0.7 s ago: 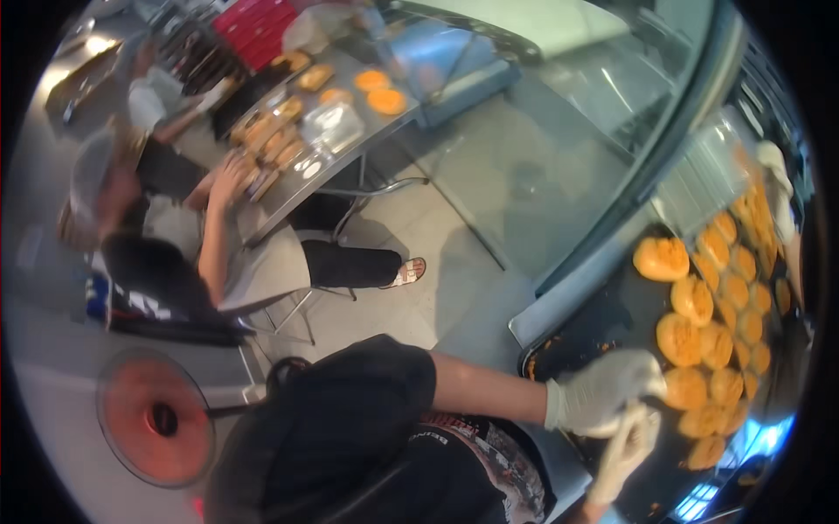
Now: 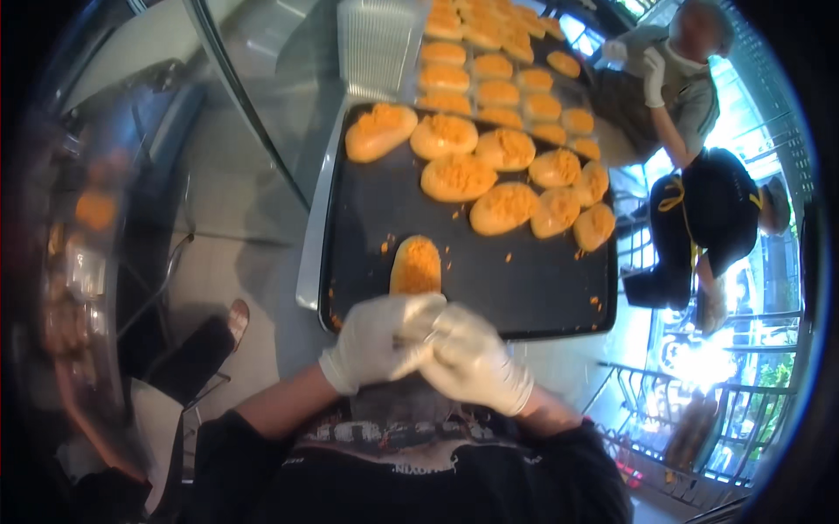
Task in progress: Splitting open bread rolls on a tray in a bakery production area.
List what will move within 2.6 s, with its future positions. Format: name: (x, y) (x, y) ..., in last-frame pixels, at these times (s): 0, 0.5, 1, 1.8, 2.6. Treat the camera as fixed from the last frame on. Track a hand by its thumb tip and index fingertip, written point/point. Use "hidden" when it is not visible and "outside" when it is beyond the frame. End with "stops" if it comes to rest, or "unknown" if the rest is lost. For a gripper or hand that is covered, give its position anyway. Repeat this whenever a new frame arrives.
small orange topping crumb: (385, 245) (385, 245) (386, 247) (409, 289) hidden
left hand: (435, 339)/(435, 309) (378, 258)/(378, 241) (383, 254)/(380, 254) (400, 292)/(398, 289) (402, 300)/(405, 290)
right hand: (417, 355)/(410, 347) (466, 335)/(471, 344) (499, 289)/(498, 284) (502, 263)/(506, 263) (489, 271)/(495, 266)

